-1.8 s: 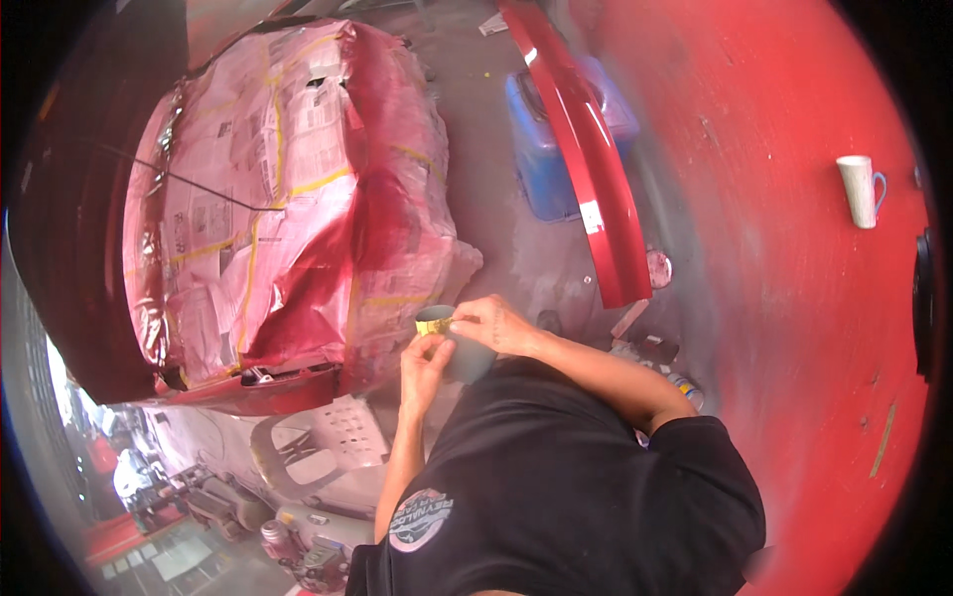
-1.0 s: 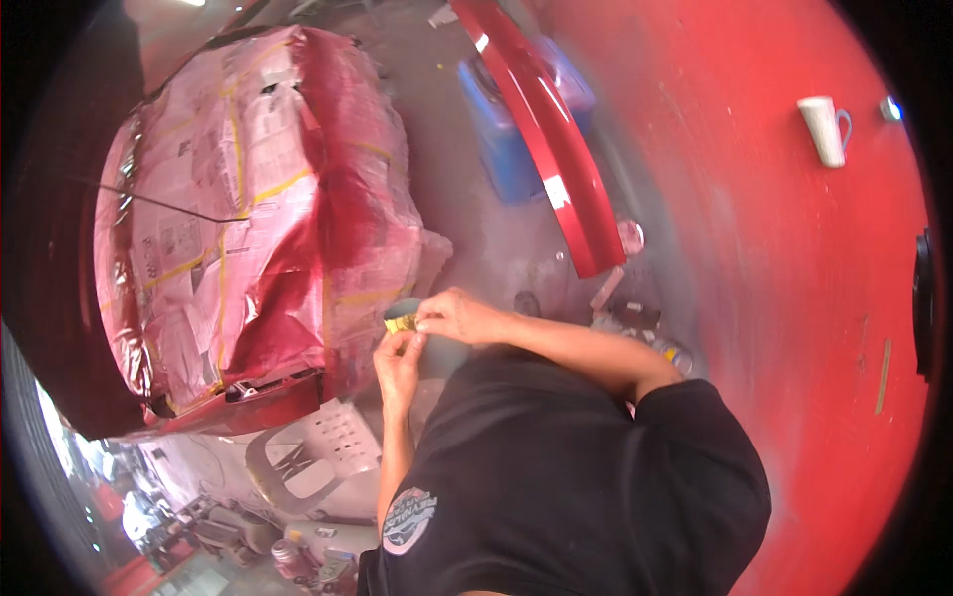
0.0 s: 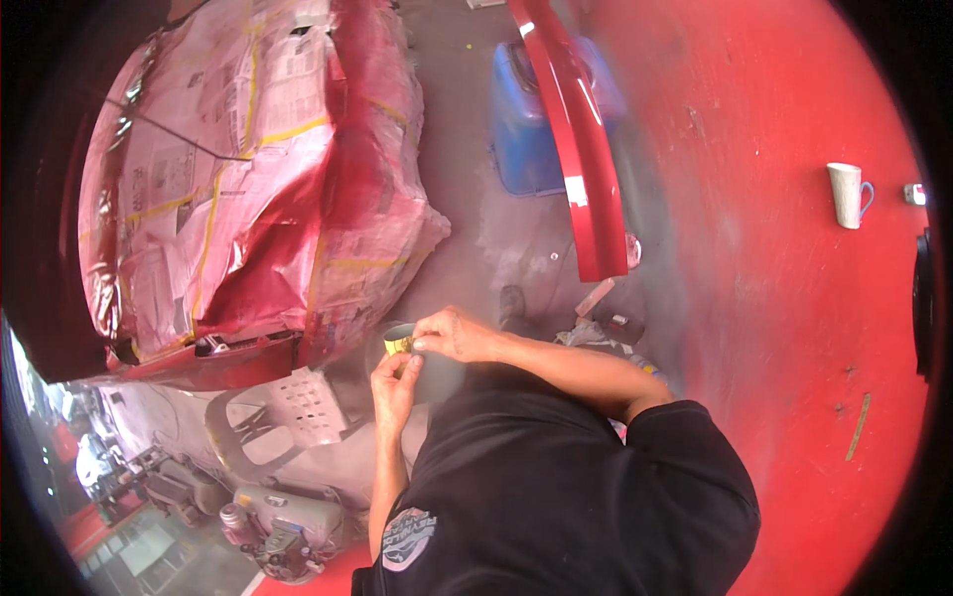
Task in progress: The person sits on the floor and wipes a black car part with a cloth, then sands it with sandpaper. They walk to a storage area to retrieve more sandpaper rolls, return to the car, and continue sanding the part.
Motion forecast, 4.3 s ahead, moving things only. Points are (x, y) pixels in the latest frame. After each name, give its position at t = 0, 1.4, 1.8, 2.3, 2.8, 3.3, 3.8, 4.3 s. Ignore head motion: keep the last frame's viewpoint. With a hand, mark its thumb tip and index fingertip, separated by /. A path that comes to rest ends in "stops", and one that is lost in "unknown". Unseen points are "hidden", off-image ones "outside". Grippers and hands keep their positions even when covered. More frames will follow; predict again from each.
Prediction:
grey sandpaper sheets with yellow backing: (405, 344) (360, 446) (364, 432) (377, 438) (361, 453) (339, 489) (327, 491) (326, 513)
left hand: (418, 360)/(417, 362) (350, 446)/(355, 446) (353, 433)/(359, 432) (369, 436)/(372, 434) (351, 453)/(355, 450) (335, 488)/(339, 484) (328, 492)/(331, 489) (319, 511)/(321, 505)
right hand: (420, 345)/(417, 341) (340, 424)/(345, 422) (343, 417)/(349, 413) (361, 422)/(366, 420) (349, 441)/(352, 437) (323, 482)/(328, 476) (317, 490)/(319, 482) (309, 508)/(315, 502)

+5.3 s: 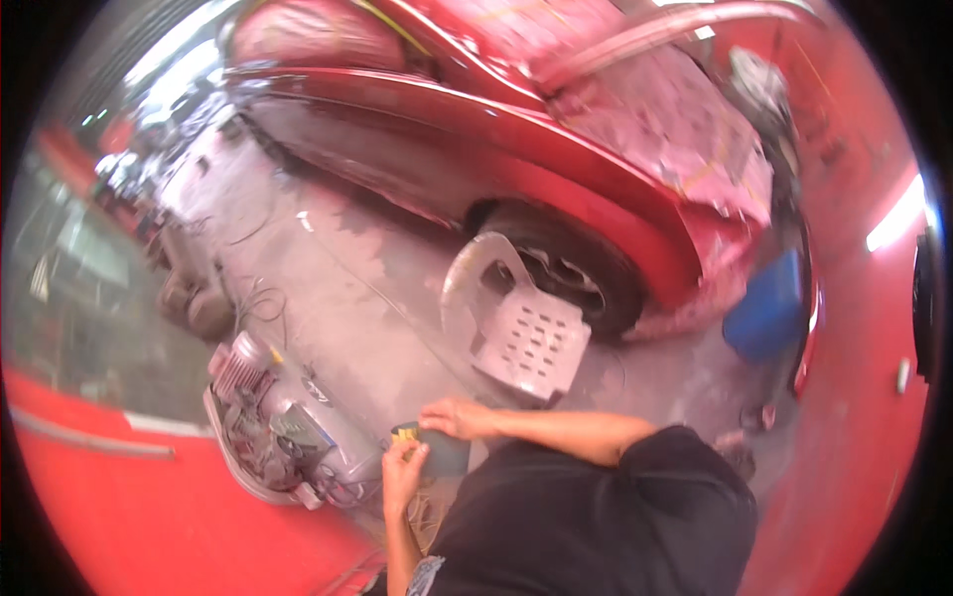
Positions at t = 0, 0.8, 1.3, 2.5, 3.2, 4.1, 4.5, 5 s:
grey sandpaper sheets with yellow backing: (429, 447) (365, 329) (297, 298) (239, 207) (210, 175) (185, 158) (184, 153) (185, 135)
left hand: (426, 445)/(421, 445) (355, 329)/(356, 331) (294, 291)/(298, 290) (240, 213)/(241, 217) (210, 174)/(212, 176) (186, 159)/(187, 160) (185, 152)/(186, 154) (185, 137)/(185, 139)
right hand: (425, 422)/(424, 421) (367, 299)/(371, 300) (293, 278)/(299, 277) (236, 193)/(240, 196) (212, 167)/(214, 169) (185, 153)/(186, 155) (184, 148)/(185, 150) (185, 130)/(186, 130)

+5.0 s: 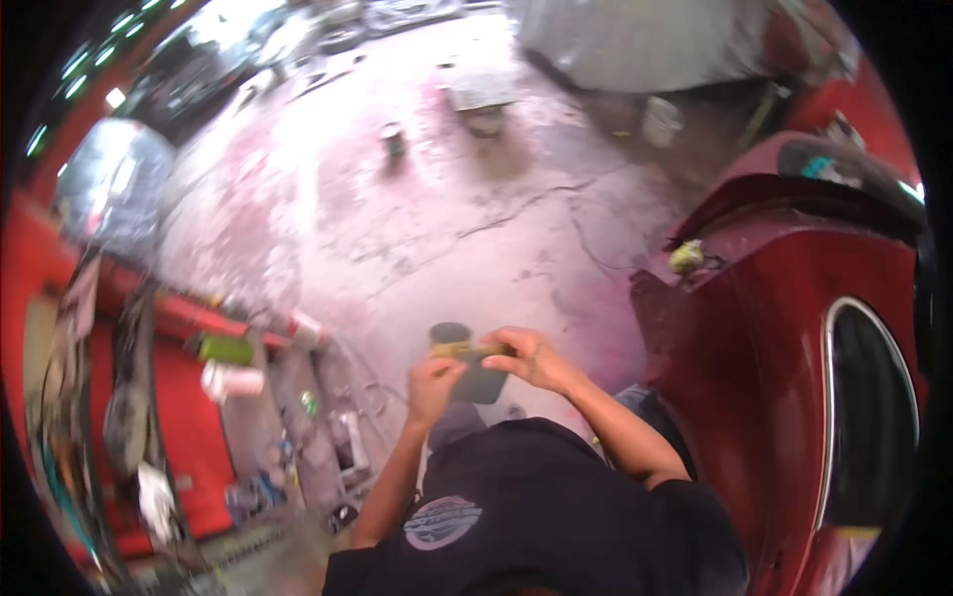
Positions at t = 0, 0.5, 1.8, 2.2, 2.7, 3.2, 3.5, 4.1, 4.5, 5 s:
grey sandpaper sheets with yellow backing: (471, 368) (483, 195) (657, 90) (696, 88) (743, 101) (772, 128) (782, 131) stops
left hand: (462, 368)/(459, 369) (471, 189)/(465, 193) (653, 84)/(651, 86) (696, 84)/(693, 86) (740, 97)/(737, 99) (773, 126)/(771, 128) (784, 129)/(783, 132) stops
right hand: (487, 363)/(485, 345) (501, 194)/(509, 187) (667, 93)/(669, 100) (707, 92)/(706, 96) (753, 105)/(754, 111) (781, 133)/(780, 140) (788, 136)/(787, 139) (790, 134)/(788, 136) (781, 131)/(778, 128) (780, 127)/(775, 130)

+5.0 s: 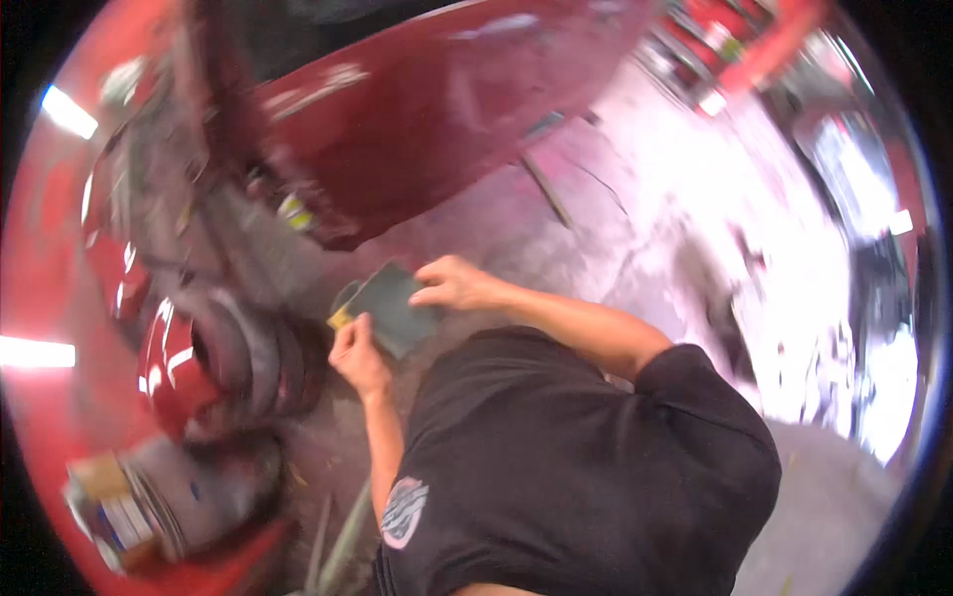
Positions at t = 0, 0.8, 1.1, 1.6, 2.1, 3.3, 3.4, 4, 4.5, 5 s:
grey sandpaper sheets with yellow backing: (386, 308) (416, 309) (413, 316) (390, 318) (397, 319) (390, 364) (390, 361) (410, 353) (414, 344) (383, 356)
left hand: (368, 314)/(372, 319) (391, 303)/(391, 311) (386, 313)/(389, 318) (366, 321)/(373, 326) (372, 331)/(381, 333) (400, 356)/(396, 357) (399, 354)/(396, 354) (399, 356)/(397, 355) (405, 356)/(397, 351) (371, 364)/(372, 360)
right hand: (419, 300)/(441, 291) (452, 321)/(460, 323) (451, 326)/(461, 331) (433, 319)/(447, 321) (431, 309)/(441, 308) (393, 352)/(390, 341) (395, 348)/(394, 341) (416, 315)/(421, 311) (425, 327)/(422, 313) (393, 318)/(397, 312)

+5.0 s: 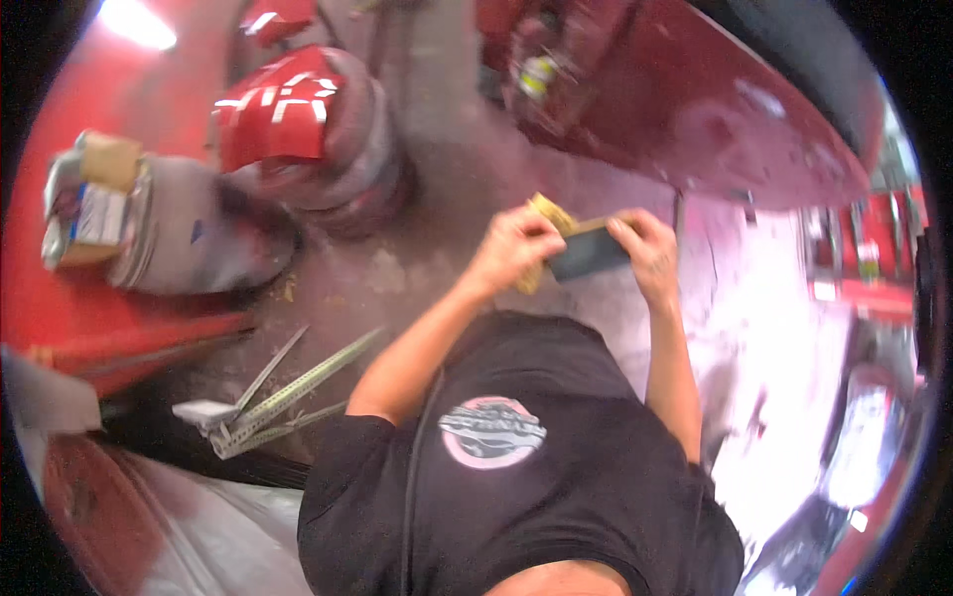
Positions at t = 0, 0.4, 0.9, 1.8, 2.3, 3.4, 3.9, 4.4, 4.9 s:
grey sandpaper sheets with yellow backing: (573, 247) (584, 258) (629, 278) (769, 348) (781, 352) (816, 411) (829, 409) (837, 404) (850, 397)
left hand: (560, 245)/(557, 243) (565, 245)/(564, 238) (631, 267)/(620, 268) (769, 329)/(764, 330) (778, 341)/(772, 340) (816, 403)/(812, 398) (830, 402)/(827, 397) (839, 402)/(838, 398) (850, 392)/(848, 391)
right hand: (615, 226)/(613, 224) (630, 237)/(625, 235) (662, 265)/(659, 265) (766, 384)/(771, 374) (777, 384)/(773, 379) (820, 426)/(814, 426) (833, 422)/(828, 422) (836, 421)/(834, 417) (852, 414)/(848, 407)

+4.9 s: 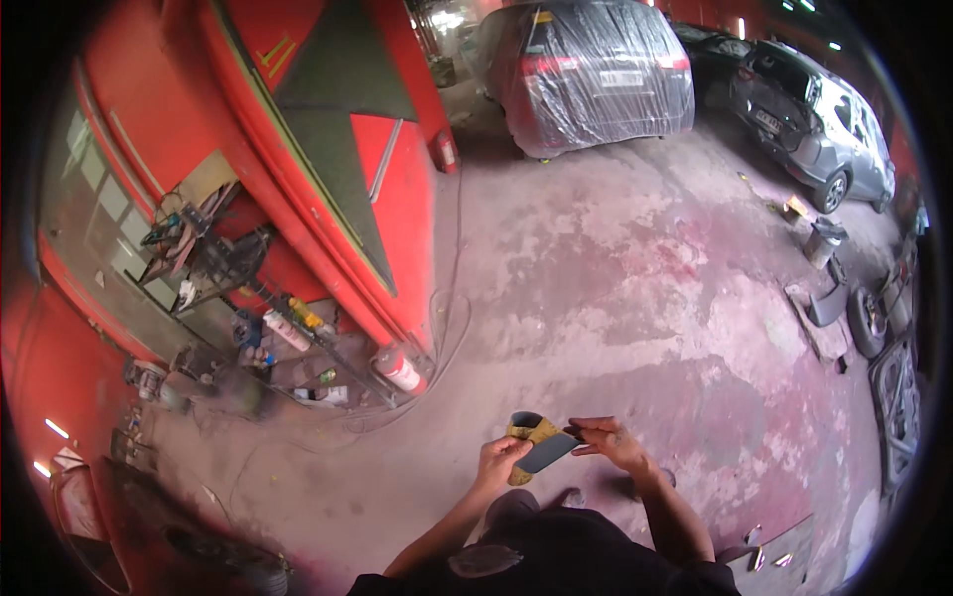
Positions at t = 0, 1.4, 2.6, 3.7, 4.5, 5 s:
grey sandpaper sheets with yellow backing: (541, 444) (605, 228) (618, 202) (612, 189) (610, 169) (612, 170)
left hand: (528, 445)/(528, 448) (610, 237)/(613, 231) (612, 202)/(613, 199) (605, 195)/(606, 194) (593, 170)/(598, 173) (600, 172)/(604, 176)
right hand: (589, 430)/(573, 423) (615, 230)/(617, 231) (621, 193)/(622, 197) (634, 186)/(634, 187) (621, 165)/(623, 168) (621, 165)/(623, 169)

